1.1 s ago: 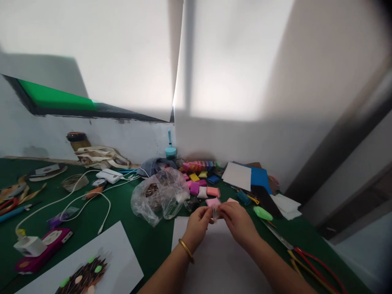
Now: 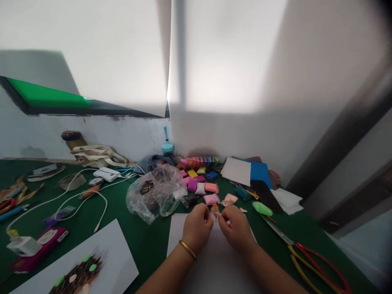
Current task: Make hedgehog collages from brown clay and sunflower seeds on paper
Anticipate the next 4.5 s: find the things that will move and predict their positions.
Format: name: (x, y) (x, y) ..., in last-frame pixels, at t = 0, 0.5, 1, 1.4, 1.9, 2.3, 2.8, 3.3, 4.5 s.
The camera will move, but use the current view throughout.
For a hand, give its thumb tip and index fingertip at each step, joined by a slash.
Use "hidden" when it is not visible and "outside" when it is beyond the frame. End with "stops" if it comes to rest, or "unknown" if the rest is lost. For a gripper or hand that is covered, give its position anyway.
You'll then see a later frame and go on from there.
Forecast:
left hand: (208, 217)/(210, 217) (210, 208)/(210, 211) (219, 217)/(216, 213) (213, 212)/(212, 213) (216, 214)/(213, 211) (210, 210)/(210, 211) (208, 208)/(207, 208) (211, 212)/(215, 211) (211, 211)/(213, 209)
right hand: (220, 215)/(224, 223) (217, 219)/(214, 207) (220, 214)/(217, 218) (216, 219)/(214, 220) (217, 217)/(214, 213) (218, 217)/(215, 210) (221, 210)/(219, 209) (222, 211)/(222, 206) (221, 211)/(216, 208)

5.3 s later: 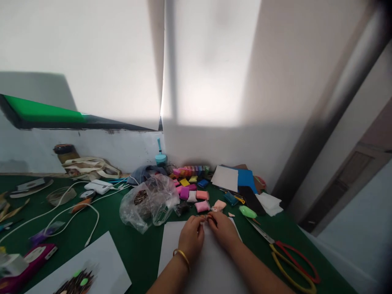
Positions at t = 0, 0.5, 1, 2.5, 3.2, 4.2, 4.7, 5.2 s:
left hand: (202, 225)/(207, 221) (198, 227)/(202, 228) unknown

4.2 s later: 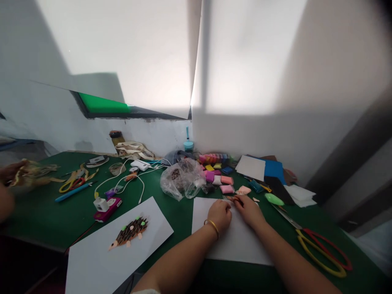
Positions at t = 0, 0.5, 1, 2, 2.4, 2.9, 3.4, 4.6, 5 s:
left hand: (228, 210)/(231, 209) (228, 216)/(231, 212) (224, 199)/(223, 197) (230, 210)/(229, 205) (222, 202)/(220, 204) (223, 202)/(221, 207) (226, 196)/(226, 198) (226, 204)/(232, 203) (224, 203)/(221, 199)
right hand: (237, 201)/(234, 199) (238, 201)/(235, 198) (238, 199)/(233, 194) (236, 205)/(234, 208) (231, 208)/(231, 210) (231, 204)/(231, 210) (234, 201)/(232, 201) (237, 202)/(234, 200) (236, 204)/(232, 198)

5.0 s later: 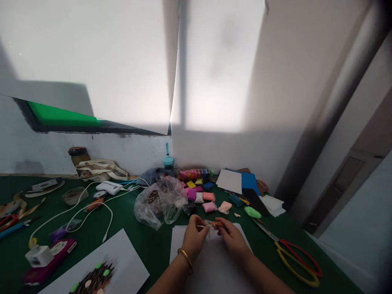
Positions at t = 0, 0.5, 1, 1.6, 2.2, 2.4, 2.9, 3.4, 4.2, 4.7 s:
small packet of brown clay: (212, 225) (213, 227) (213, 223) (212, 225) (213, 230) (213, 231) (213, 230) (212, 232) (213, 231) (210, 235)
left hand: (208, 227)/(205, 222) (205, 228)/(207, 228) (210, 225)/(208, 225) (207, 233)/(210, 231) (210, 234)/(207, 239) (211, 233)/(211, 230) (214, 236)/(213, 232) (214, 236)/(211, 233) (208, 228)/(209, 231) (210, 233)/(208, 232)
right hand: (220, 227)/(216, 219) (219, 229)/(216, 221) (221, 229)/(222, 223) (218, 235)/(218, 240) (214, 245)/(212, 248) (213, 248)/(211, 251) (217, 234)/(214, 225) (216, 236)/(212, 227) (216, 234)/(215, 227) (214, 236)/(212, 230)

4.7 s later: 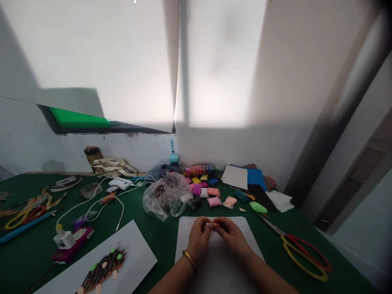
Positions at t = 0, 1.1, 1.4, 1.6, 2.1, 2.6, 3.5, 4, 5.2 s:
small packet of brown clay: (213, 225) (219, 225) (215, 223) (217, 225) (218, 225) (219, 228) (226, 229) (225, 228) (223, 231)
left hand: (212, 224)/(210, 224) (215, 226)/(214, 225) (212, 223)/(211, 223) (217, 226)/(213, 225) (211, 221)/(216, 223) (213, 225)/(214, 228) (225, 235)/(219, 231) (216, 232)/(221, 227) (220, 231)/(222, 231)
right hand: (216, 227)/(214, 221) (217, 227)/(219, 225) (221, 223)/(218, 220) (220, 225)/(218, 222) (223, 223)/(222, 221) (226, 224)/(226, 224) (229, 234)/(225, 220) (231, 233)/(227, 223) (227, 235)/(226, 228)

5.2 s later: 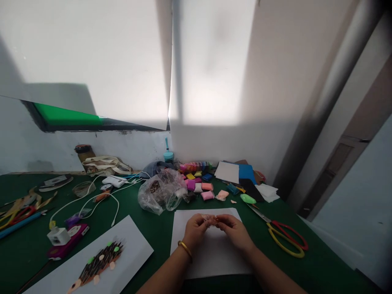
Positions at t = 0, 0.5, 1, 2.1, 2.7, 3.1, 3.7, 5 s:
left hand: (212, 220)/(214, 221) (216, 224)/(217, 218) (217, 228)/(218, 229) (212, 221)/(213, 218) (213, 221)/(214, 220) (212, 219)/(214, 217) (212, 221)/(213, 220) (213, 220)/(214, 223)
right hand: (219, 223)/(217, 218) (224, 216)/(220, 218) (226, 213)/(224, 218) (221, 218)/(218, 214) (219, 218)/(217, 218) (218, 221)/(214, 220) (221, 218)/(219, 214) (217, 222)/(214, 223)

